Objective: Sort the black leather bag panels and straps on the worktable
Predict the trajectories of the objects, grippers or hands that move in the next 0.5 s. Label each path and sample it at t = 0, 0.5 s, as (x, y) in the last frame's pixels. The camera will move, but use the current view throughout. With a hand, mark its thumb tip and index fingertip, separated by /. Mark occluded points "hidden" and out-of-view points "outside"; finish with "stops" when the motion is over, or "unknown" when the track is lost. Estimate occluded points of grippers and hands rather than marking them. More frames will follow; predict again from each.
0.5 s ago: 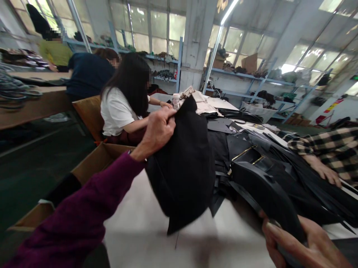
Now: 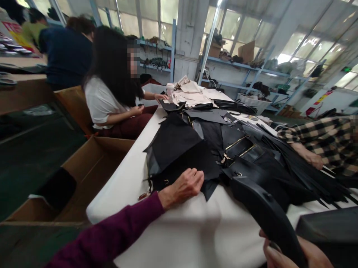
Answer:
left hand: (199, 180)/(203, 178) (190, 184)/(195, 186)

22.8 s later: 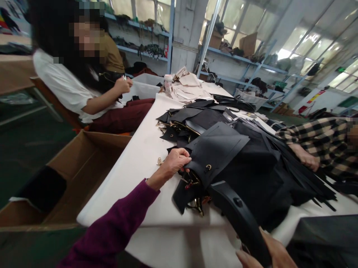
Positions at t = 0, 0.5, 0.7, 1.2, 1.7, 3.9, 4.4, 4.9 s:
black curved handheld tool: hidden hidden (247, 214) (239, 214) (232, 191) (274, 201) (273, 203) (271, 209)
black bag panel with gold zipper: (241, 167) (242, 174) (243, 168) (245, 169) (241, 165) (236, 172) stops
left hand: (193, 158)/(189, 158) (195, 161)/(191, 161) (195, 161)/(190, 161) (194, 164)/(189, 164) (193, 163)/(188, 163) (233, 183)/(230, 178) (232, 185)/(230, 177) (235, 188)/(231, 178)

